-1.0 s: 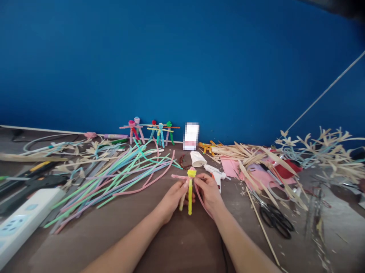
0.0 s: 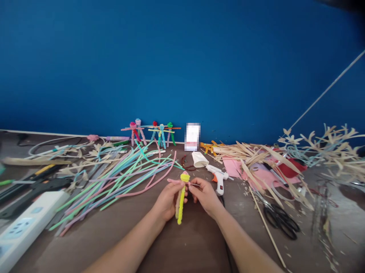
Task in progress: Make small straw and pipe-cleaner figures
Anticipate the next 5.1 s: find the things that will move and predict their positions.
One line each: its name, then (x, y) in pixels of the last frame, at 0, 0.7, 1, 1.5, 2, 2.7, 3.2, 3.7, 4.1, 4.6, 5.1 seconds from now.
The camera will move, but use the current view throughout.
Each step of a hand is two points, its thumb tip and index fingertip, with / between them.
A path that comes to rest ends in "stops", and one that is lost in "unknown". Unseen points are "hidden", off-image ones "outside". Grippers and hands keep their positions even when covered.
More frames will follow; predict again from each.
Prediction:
yellow pipe-cleaner figure with pink arms: (184, 189) (183, 195) (183, 195) (186, 192) (185, 189) (180, 187) (182, 193) (180, 185) (179, 186) (181, 190) (176, 184)
left hand: (185, 183)/(186, 184) (187, 191)/(188, 194) (187, 191)/(187, 194) (189, 187)/(188, 190) (186, 183)/(186, 184) (182, 182)/(183, 183) (187, 187)/(185, 191) (182, 180)/(184, 180) (180, 181)/(182, 180) (186, 184)/(185, 186) (178, 178)/(180, 178)
right hand: (189, 186)/(189, 188) (191, 194)/(190, 199) (190, 197)/(191, 197) (195, 189)/(194, 192) (193, 187)/(189, 186) (191, 185)/(187, 186) (193, 188)/(192, 192) (192, 187)/(186, 184) (192, 183)/(189, 185) (195, 184)/(193, 186) (193, 186)/(186, 185)

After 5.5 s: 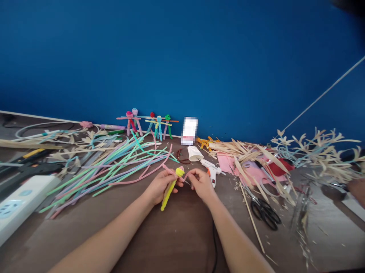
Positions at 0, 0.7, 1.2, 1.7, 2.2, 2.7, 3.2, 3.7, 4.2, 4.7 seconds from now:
yellow pipe-cleaner figure with pink arms: (174, 181) (171, 176) (174, 177) (177, 180) (176, 177) (176, 181) (175, 177) (169, 177) (166, 175) (169, 178)
left hand: (179, 175)/(179, 176) (173, 170)/(175, 170) (176, 171)/(177, 171) (179, 175)/(180, 176) (177, 173)/(179, 174) (184, 178)/(184, 178) (182, 175)/(183, 175) (178, 172)/(178, 171) (174, 169)/(172, 170) (177, 173)/(176, 174)
right hand: (189, 174)/(186, 177) (187, 178)/(182, 179) (188, 177)/(187, 168) (187, 177)/(186, 180) (188, 176)/(184, 173) (187, 177)/(185, 178) (186, 177)/(185, 175) (183, 180)/(180, 179) (185, 180)/(182, 173) (184, 175)/(180, 180)

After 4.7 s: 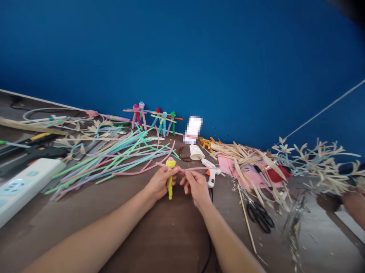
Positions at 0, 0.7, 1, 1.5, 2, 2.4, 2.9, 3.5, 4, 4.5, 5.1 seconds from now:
left hand: (179, 169)/(178, 170) (186, 176)/(182, 180) (185, 174)/(181, 177) (180, 169)/(179, 172) (180, 170)/(178, 171) (184, 173)/(182, 175) (182, 170)/(180, 172) (178, 168)/(177, 169) (180, 170)/(179, 171) (184, 173)/(182, 173) (177, 166)/(176, 168)
right hand: (186, 172)/(181, 176) (188, 172)/(189, 178) (186, 175)/(184, 175) (184, 180)/(178, 175) (186, 173)/(184, 175) (190, 171)/(189, 172) (184, 180)/(179, 177) (185, 178)/(180, 177) (188, 173)/(187, 172) (190, 172)/(187, 171) (183, 179)/(177, 173)

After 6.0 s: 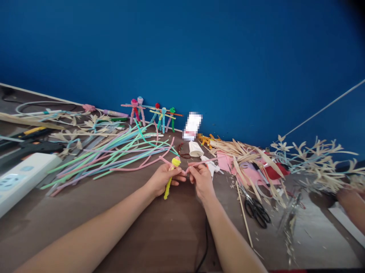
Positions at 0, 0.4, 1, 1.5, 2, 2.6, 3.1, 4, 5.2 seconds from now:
yellow pipe-cleaner figure with pink arms: (173, 171) (174, 171) (170, 167) (169, 167) (171, 168) (168, 165) (167, 165) (169, 167) (169, 170)
left hand: (183, 169)/(182, 171) (185, 171)/(183, 172) (181, 165)/(177, 166) (177, 164)/(175, 165) (182, 167)/(178, 167) (177, 163)/(174, 164) (174, 163)/(173, 163) (178, 165)/(174, 166) (183, 169)/(182, 170)
right hand: (190, 166)/(190, 165) (189, 167)/(188, 165) (186, 171)/(183, 171) (186, 170)/(183, 171) (188, 169)/(186, 167) (186, 173)/(179, 168) (184, 171)/(180, 169) (185, 169)/(183, 170) (182, 171)/(185, 175)

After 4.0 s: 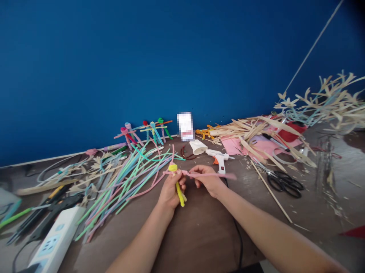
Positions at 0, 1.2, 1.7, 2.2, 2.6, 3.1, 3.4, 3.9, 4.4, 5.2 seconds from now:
left hand: (183, 171)/(180, 173) (188, 173)/(189, 174) (187, 173)/(187, 176) (188, 176)/(184, 178) (189, 177)/(188, 179) (188, 174)/(189, 176) (185, 172)/(186, 175) (185, 173)/(185, 174) (187, 174)/(187, 176) (186, 175)/(187, 177)

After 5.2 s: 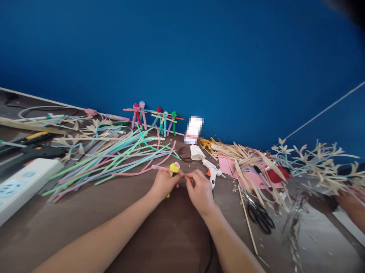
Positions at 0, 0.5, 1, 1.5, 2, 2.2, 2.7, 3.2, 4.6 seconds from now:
right hand: (189, 178)/(184, 177) (188, 179)/(181, 172) (188, 176)/(187, 170) (189, 177)/(186, 177) (189, 178)/(187, 180) (189, 179)/(187, 181) (191, 178)/(189, 181) (188, 177)/(190, 167) (190, 173)/(189, 174)

